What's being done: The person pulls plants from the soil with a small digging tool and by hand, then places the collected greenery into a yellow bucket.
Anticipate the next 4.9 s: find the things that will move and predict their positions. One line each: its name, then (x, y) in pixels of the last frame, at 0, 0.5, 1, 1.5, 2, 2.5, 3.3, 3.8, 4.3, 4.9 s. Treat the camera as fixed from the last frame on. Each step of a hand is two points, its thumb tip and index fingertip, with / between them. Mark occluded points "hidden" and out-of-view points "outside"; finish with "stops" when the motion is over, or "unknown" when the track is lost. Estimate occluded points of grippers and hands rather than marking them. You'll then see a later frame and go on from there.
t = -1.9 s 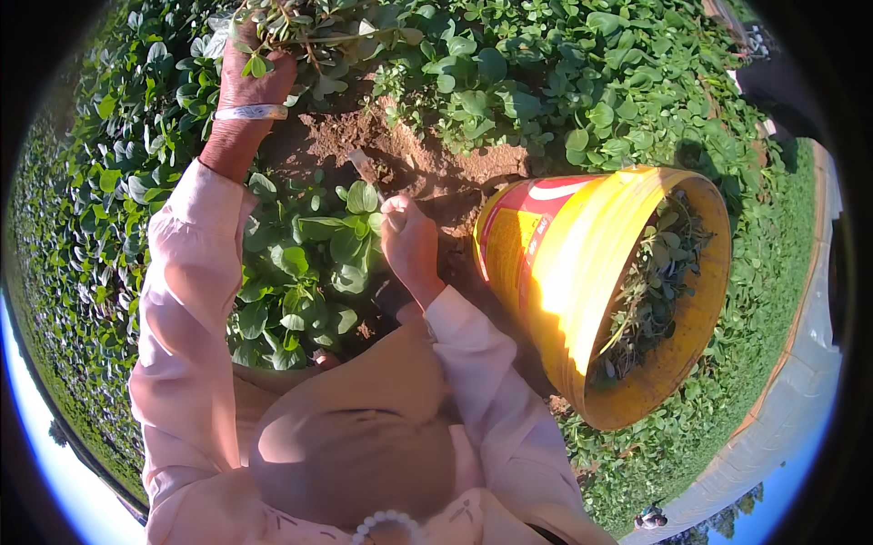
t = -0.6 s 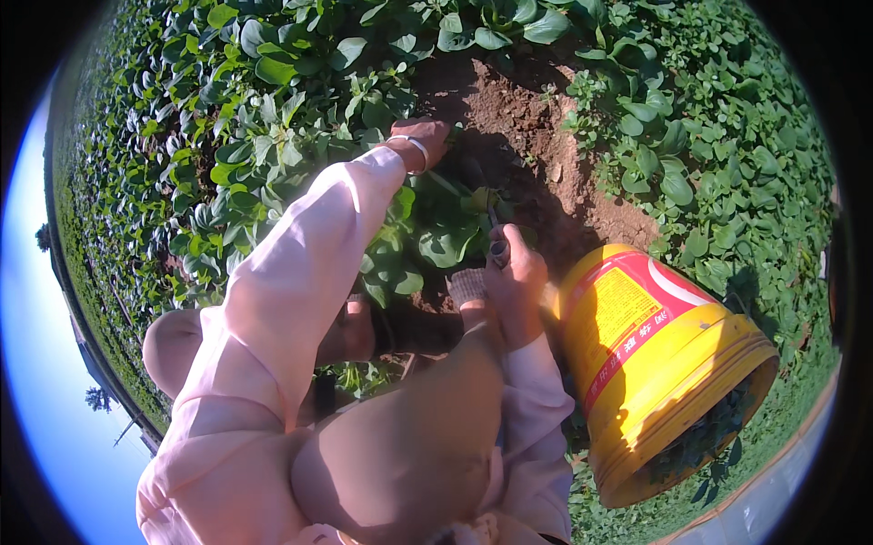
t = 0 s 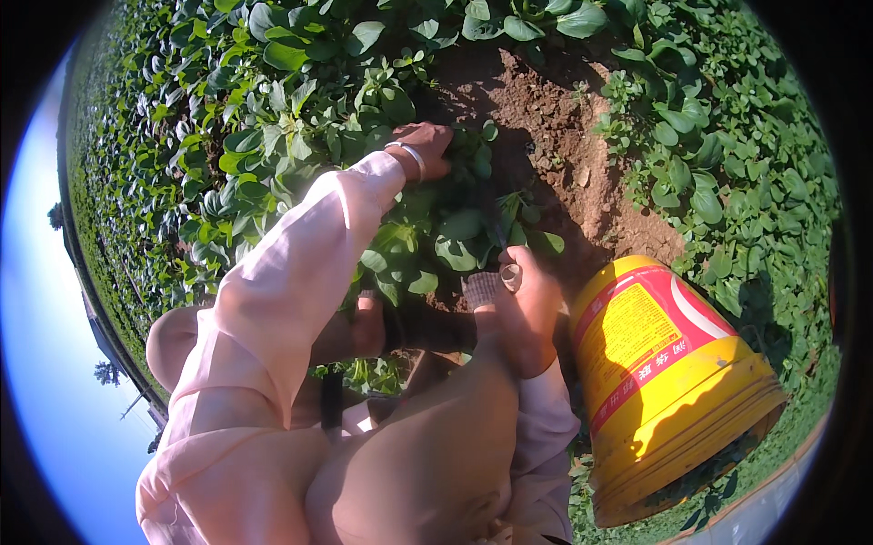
small metal digging tool: (501, 240) (481, 211) (527, 262) (527, 268) (506, 253) (488, 303) (514, 305) (528, 289) (542, 272) (545, 248)
small handful of green sprigs: (473, 140) (470, 143) (488, 148) (527, 135) (477, 180) (478, 180) (480, 181) hidden hidden hidden
left hand: (448, 164)/(439, 148) (438, 153)/(437, 144) (495, 160)/(504, 157) (521, 145)/(519, 138) (467, 181)/(471, 174) (447, 210)/(441, 205) (468, 189)/(464, 167) (744, 514)/(773, 481) (417, 241)/(433, 223) (468, 156)/(468, 143)
right hand: (496, 277)/(509, 258) (486, 242)/(484, 225) (509, 305)/(530, 283) (506, 301)/(529, 283) (498, 272)/(505, 249) (502, 313)/(509, 300) (497, 309)/(511, 301) (518, 311)/(526, 301) (535, 303)/(542, 290) (557, 289)/(558, 280)

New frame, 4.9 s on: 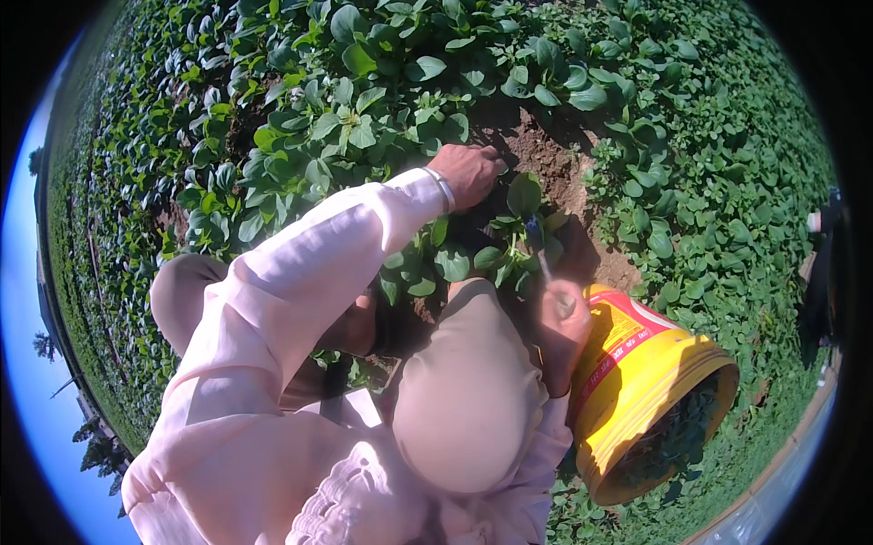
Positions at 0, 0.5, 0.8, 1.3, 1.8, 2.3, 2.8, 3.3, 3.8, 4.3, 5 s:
small metal digging tool: (543, 262) (495, 173) (478, 163) (484, 156) (474, 163) (466, 162) (443, 155) (427, 149) (452, 152) (485, 176) (491, 125)
handful of thin-stemmed weeds: hidden hidden hidden (453, 104) (434, 106) (406, 113) (388, 117) (355, 114) (392, 113) (468, 114) (436, 63)
left hand: (491, 183)/(492, 174) (461, 158)/(469, 152) (440, 115)/(444, 111) (454, 103)/(445, 98) (435, 110)/(423, 103) (406, 112)/(402, 112) (384, 122)/(383, 110) (356, 112)/(351, 106) (377, 129)/(388, 119) (448, 117)/(462, 106) (445, 74)/(428, 65)
right hand: (549, 294)/(551, 287) (495, 191)/(497, 178) (478, 182)/(480, 173) (485, 181)/(488, 168) (480, 189)/(480, 174) (464, 175)/(465, 162) (451, 180)/(450, 164) (430, 168)/(431, 157) (464, 181)/(465, 169) (492, 202)/(494, 194) (492, 146)/(495, 137)

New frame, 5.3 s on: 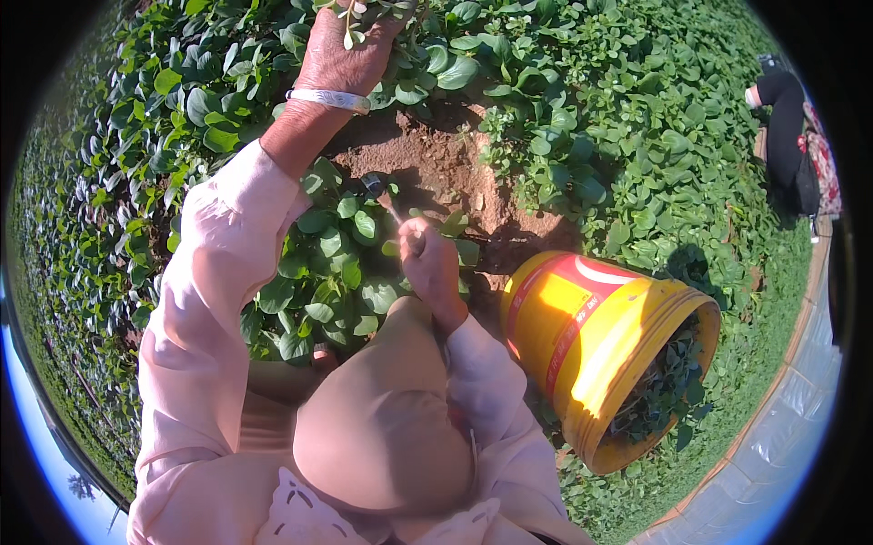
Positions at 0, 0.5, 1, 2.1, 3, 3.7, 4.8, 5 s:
small metal digging tool: (390, 208) hidden hidden (447, 284) (476, 309) (448, 253) (345, 220) (341, 222)
handful of thin-stemmed weeds: (363, 16) (663, 421) (652, 353) (652, 353) (652, 353) hidden hidden hidden
left hand: (388, 18)/outside (657, 419)/(700, 412) (581, 374)/(612, 356) (383, 224)/(396, 196) (377, 150)/(383, 140) (276, 215)/(282, 200) (297, 243)/(300, 233) (296, 241)/(297, 227)
right hand: (405, 246)/(408, 236) (460, 288)/(466, 279) (459, 298)/(464, 295) (448, 315)/(450, 305) (462, 332)/(468, 326) (460, 287)/(458, 282) (381, 245)/(369, 233) (370, 239)/(359, 230)

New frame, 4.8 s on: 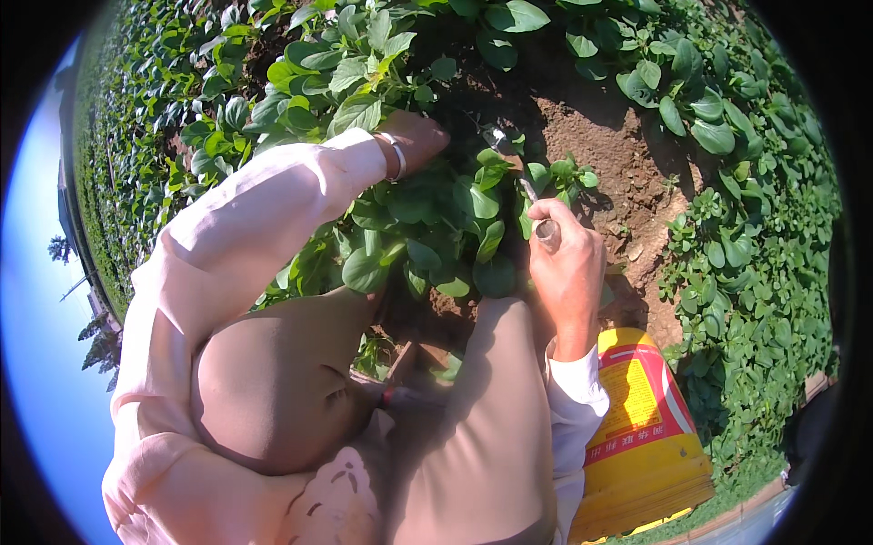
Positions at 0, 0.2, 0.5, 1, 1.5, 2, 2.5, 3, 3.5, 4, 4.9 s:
small metal digging tool: (524, 181) (512, 175) (492, 176) (500, 182) (493, 189) (498, 171) (459, 166) (480, 109) (441, 87) (434, 82) (423, 115)
bunch of broad-leaved weeds with roots: (371, 68) (371, 68) (371, 68) (371, 68) (371, 68) (371, 68) (365, 62) (347, 37) (327, 49) (320, 48) (328, 61)
left hand: (431, 150)/(440, 141) (430, 147)/(441, 132) (430, 144)/(431, 136) (434, 146)/(435, 139) (428, 142)/(429, 136) (446, 120)/(458, 105) (416, 104)/(415, 98) (416, 84)/(432, 69) (400, 61)/(385, 51) (393, 65)/(382, 57) (374, 101)/(376, 92)
right hand: (542, 237)/(542, 217) (530, 216)/(528, 201) (502, 211)/(504, 199) (514, 211)/(507, 199) (509, 219)/(504, 203) (510, 203)/(507, 187) (471, 173)/(467, 160) (493, 155)/(489, 136) (452, 119)/(449, 108) (449, 112)/(445, 100) (435, 147)/(429, 138)

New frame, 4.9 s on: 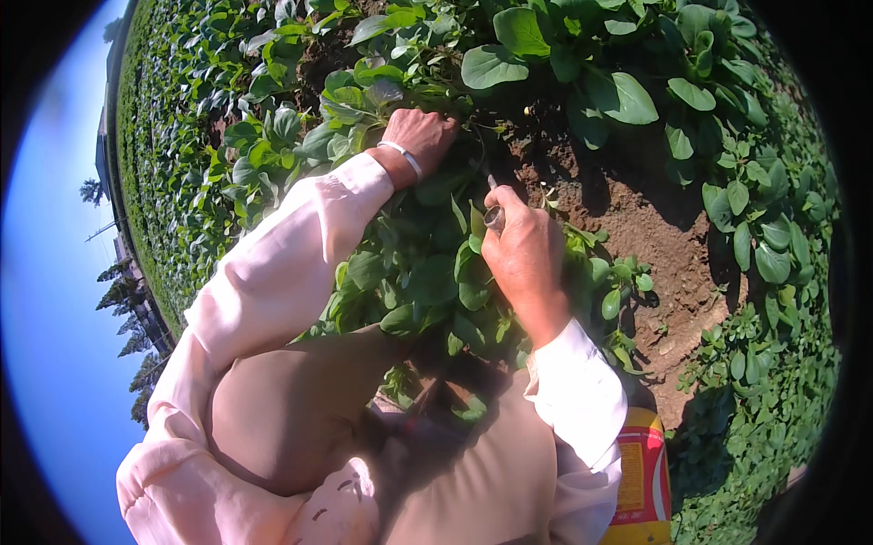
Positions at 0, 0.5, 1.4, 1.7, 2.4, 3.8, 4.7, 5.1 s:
small metal digging tool: (491, 183) (533, 167) (565, 104) (593, 76) (528, 72) (505, 57) (524, 55) (523, 32)
bunch of broad-leaved weeds with roots: (393, 104) (407, 73) (399, 62) (448, 25) (423, 10) outside outside outside
left hand: (436, 142)/(438, 131) (470, 108)/(482, 90) (481, 102)/(487, 88) (486, 56)/(508, 41) (447, 39)/(440, 36) (425, 9)/(429, 1) (457, 19)/outside (464, 4)/(457, 2)
right hand: (499, 222)/(494, 210) (527, 196)/(526, 177) (567, 125)/(567, 118) (599, 108)/(598, 103) (531, 101)/(529, 91) (507, 82)/(504, 71) (515, 74)/(515, 61) (511, 43)/(511, 37)

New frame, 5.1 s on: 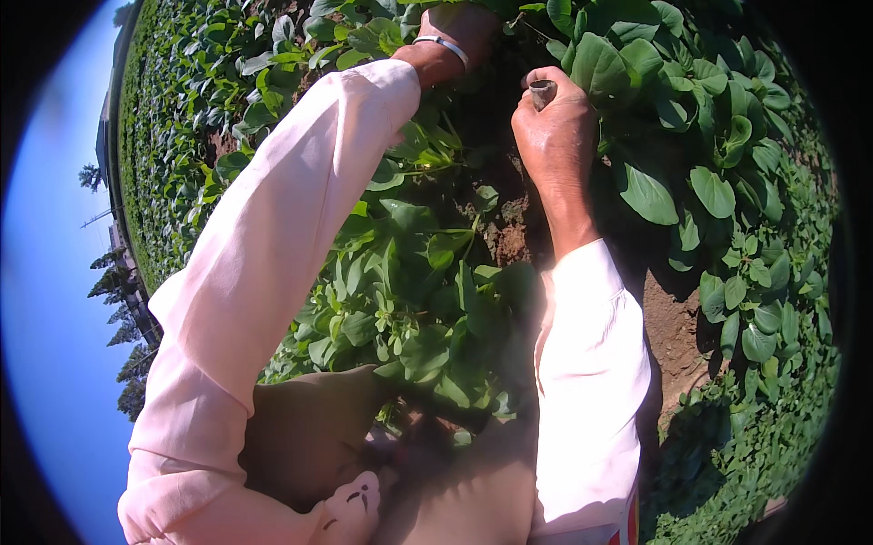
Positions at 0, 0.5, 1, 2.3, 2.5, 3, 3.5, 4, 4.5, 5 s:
small metal digging tool: (536, 87) (526, 178) (515, 180) (521, 173) (483, 171) (480, 135) (507, 240) (489, 245) (580, 396) hidden
bunch of broad-leaved weeds with roots: (461, 14) (449, 70) (436, 34) (354, 53) (399, 50) (412, 64) (347, 55) (415, 170) hidden outside
left hand: (471, 38)/(463, 34) (429, 84)/(456, 52) (439, 53)/(448, 35) (351, 69)/(364, 57) (386, 70)/(377, 56) (410, 96)/(398, 87) (341, 57)/(340, 35) (424, 148)/(435, 144) unknown
right hand: (522, 100)/(522, 91) (525, 212)/(529, 194) (515, 217)/(517, 199) (530, 215)/(531, 203) (491, 191)/(488, 179) (465, 144)/(461, 142) (533, 283)/(531, 277) (490, 250)/(488, 239) (567, 399)/(576, 389) (557, 459)/(574, 443)

